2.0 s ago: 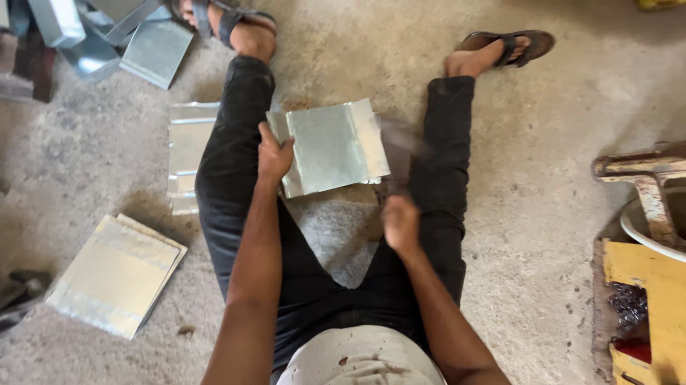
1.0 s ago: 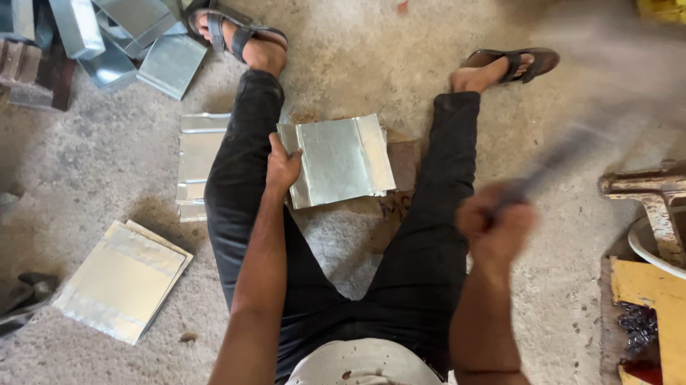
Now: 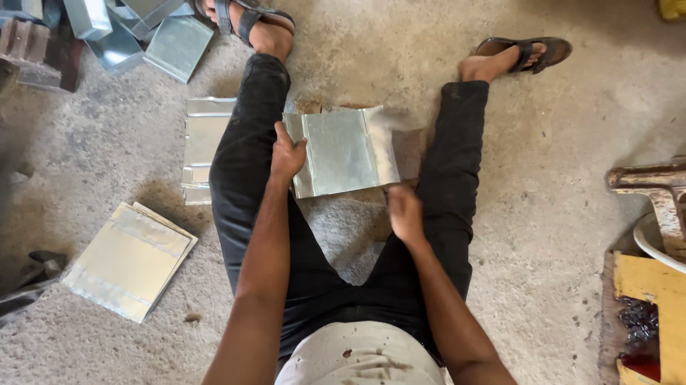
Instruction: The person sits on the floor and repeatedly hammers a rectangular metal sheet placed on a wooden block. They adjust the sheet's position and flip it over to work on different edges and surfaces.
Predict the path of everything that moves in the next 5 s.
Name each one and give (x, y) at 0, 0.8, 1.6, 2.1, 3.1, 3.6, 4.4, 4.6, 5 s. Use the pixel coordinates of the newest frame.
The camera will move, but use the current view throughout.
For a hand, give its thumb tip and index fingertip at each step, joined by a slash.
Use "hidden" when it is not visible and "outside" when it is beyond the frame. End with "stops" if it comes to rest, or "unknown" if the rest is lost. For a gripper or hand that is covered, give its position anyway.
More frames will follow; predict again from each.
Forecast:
rectangular metal sheet: (341, 152) (339, 162) (344, 164) (344, 162) (343, 161) (348, 151) (328, 143) (327, 144) (324, 150)
ball-peen hammer: (394, 155) (386, 154) (456, 119) (384, 150) (592, 134) (397, 148) (415, 188) (413, 188) (418, 192)
left hand: (304, 142)/(286, 129) (302, 145)/(279, 128) (305, 152)/(287, 138) (305, 147)/(285, 131) (305, 149)/(286, 137) (311, 139)/(287, 123) (361, 181)/(363, 156) (306, 154)/(277, 136) (297, 156)/(274, 149)
right hand: (398, 185)/(396, 193) (401, 180)/(392, 197) (461, 183)/(440, 192) (396, 180)/(391, 197) (563, 174)/(519, 155) (420, 177)/(404, 192) (415, 201)/(406, 216) (405, 204)/(403, 215) (405, 207)/(404, 212)

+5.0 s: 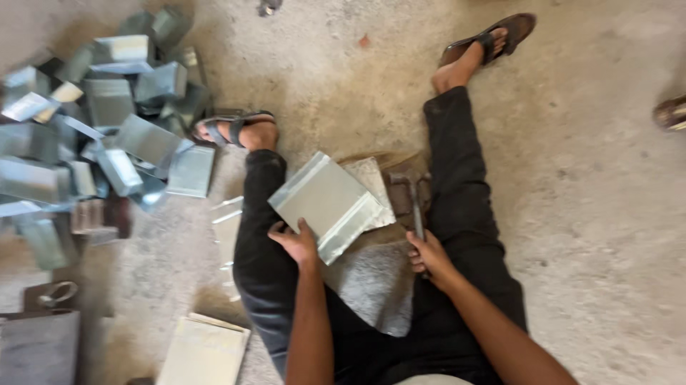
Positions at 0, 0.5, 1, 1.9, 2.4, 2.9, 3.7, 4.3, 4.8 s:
rectangular metal sheet: (325, 206) (326, 199) (332, 197) (323, 180) (328, 185) (326, 186) (324, 194) (329, 195) (334, 200)
ball-peen hammer: (417, 214) (409, 208) (406, 209) (380, 226) (621, 295) (453, 186) (563, 240) (521, 189) (391, 186)
left hand: (303, 220)/(283, 221) (312, 222)/(301, 219) (313, 189)/(281, 184) (308, 183)/(284, 196) (314, 185)/(292, 198) (310, 188)/(288, 201) (313, 192)/(290, 205) (315, 195)/(291, 209) (315, 200)/(289, 212)
right hand: (409, 232)/(412, 237) (404, 226)/(408, 232) (403, 225)/(402, 229) (388, 253)/(401, 265) (520, 260)/(481, 249) (458, 244)/(438, 252) (514, 259)/(474, 236) (483, 248)/(457, 236) (416, 229)/(418, 245)

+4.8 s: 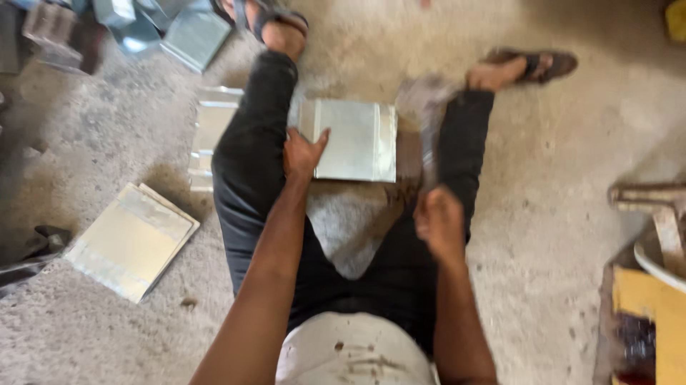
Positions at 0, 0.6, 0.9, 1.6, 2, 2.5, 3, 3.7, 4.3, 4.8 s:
rectangular metal sheet: (346, 140) (345, 148) (348, 149) (347, 153) (346, 154) (346, 153) (345, 151) (345, 152) (345, 145) (343, 141)
ball-peen hammer: (430, 150) (410, 154) (602, 207) (594, 168) (441, 121) (409, 141) (409, 136) (412, 131) (467, 143) (466, 145)
left hand: (329, 132)/(294, 132) (328, 140)/(289, 135) (331, 144)/(292, 141) (329, 145)/(294, 147) (327, 147)/(291, 147) (327, 145)/(294, 150) (325, 143)/(291, 146) (324, 144)/(293, 151) (323, 138)/(289, 142) (322, 134)/(291, 142)
right hand: (438, 200)/(425, 215) (423, 190)/(411, 207) (552, 225)/(510, 203) (517, 189)/(488, 180) (451, 166)/(437, 188) (419, 163)/(413, 184) (414, 161)/(412, 177) (427, 172)/(420, 190) (437, 185)/(422, 197) (430, 182)/(419, 192)

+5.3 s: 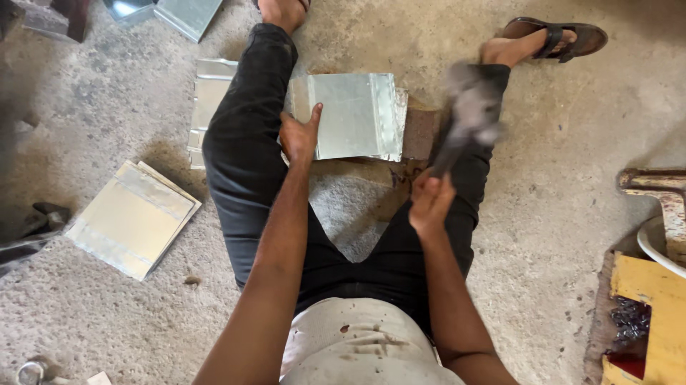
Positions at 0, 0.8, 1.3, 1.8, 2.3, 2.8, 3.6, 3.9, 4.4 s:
rectangular metal sheet: (344, 117) (341, 108) (337, 105) (340, 102) (352, 113) (328, 98) (350, 98) (340, 93) (336, 99)
ball-peen hammer: (459, 139) (447, 136) (449, 139) (403, 159) (424, 156) (417, 159) (417, 161) (420, 155) (388, 159)
left hand: (322, 107)/(292, 119) (317, 103)/(289, 115) (313, 103)/(288, 117) (317, 105)/(294, 112) (331, 113)/(305, 82) (290, 107)/(280, 110) (339, 90)/(306, 38) (328, 102)/(282, 84) (316, 102)/(283, 97)
right hand: (429, 179)/(418, 180) (443, 186)/(430, 200) (445, 194)/(433, 209) (407, 189)/(398, 203) (421, 182)/(408, 193) (418, 180)/(402, 193) (412, 183)/(402, 197) (408, 183)/(402, 196) (387, 188)/(385, 203)

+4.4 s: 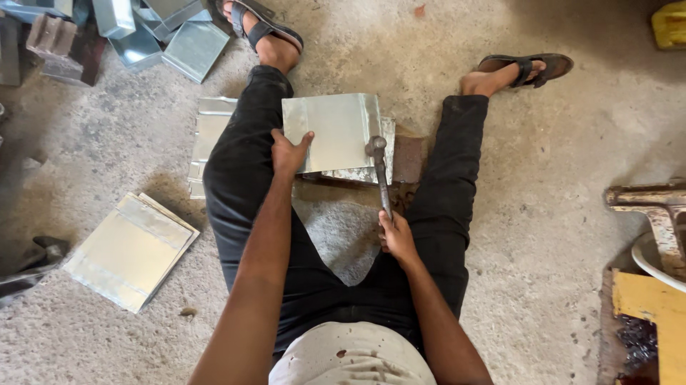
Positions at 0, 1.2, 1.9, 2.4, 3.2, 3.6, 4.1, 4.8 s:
rectangular metal sheet: (332, 133) (328, 137) (329, 135) (332, 137) (335, 149) (337, 155) (337, 154) (337, 165)
ball-peen hammer: (383, 184) (552, 247) (502, 229) (566, 230) (460, 182) (563, 161) (426, 142) (457, 122)
left hand: (315, 135)/(284, 132) (311, 133)/(276, 134) (313, 133)/(282, 136) (316, 135)/(284, 136) (319, 144)/(284, 144) (318, 150)/(283, 149) (317, 151)/(281, 148) (317, 155)/(286, 159)
right hand: (383, 211)/(382, 226) (479, 256)/(458, 232) (444, 242)/(423, 228) (510, 244)/(481, 219) (427, 210)/(414, 211) (507, 220)/(475, 206) (432, 189)/(420, 204) (462, 172)/(441, 187)

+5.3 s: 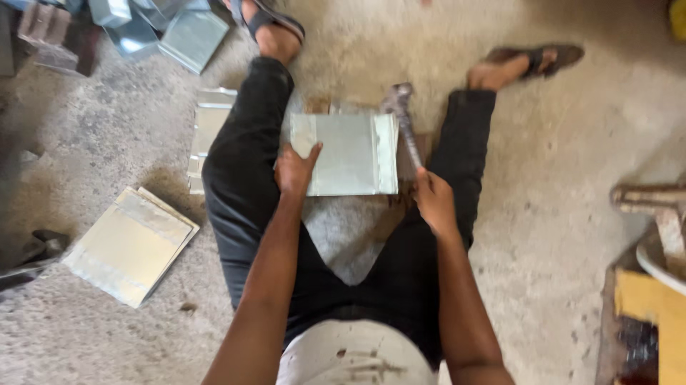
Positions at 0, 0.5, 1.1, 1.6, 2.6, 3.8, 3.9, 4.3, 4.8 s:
rectangular metal sheet: (343, 154) (344, 145) (346, 143) (343, 141) (339, 130) (335, 124) (336, 118) (330, 120) (328, 118)
ball-peen hammer: (411, 139) (395, 139) (421, 126) (418, 135) (400, 146) (402, 153) (429, 125) (387, 164) (407, 167)
left hand: (323, 137)/(294, 144) (324, 135)/(294, 139) (322, 130)/(293, 135) (319, 128)/(291, 133) (318, 124)/(290, 128) (315, 119)/(289, 124) (313, 118)/(287, 123) (309, 118)/(285, 125) (302, 117)/(280, 126)
right hand: (421, 161)/(418, 181) (411, 158)/(409, 176) (433, 163)/(423, 182) (431, 171)/(418, 187) (406, 174)/(403, 188) (410, 186)/(407, 202) (437, 184)/(428, 200) (404, 194)/(400, 207) (406, 203)/(397, 212)

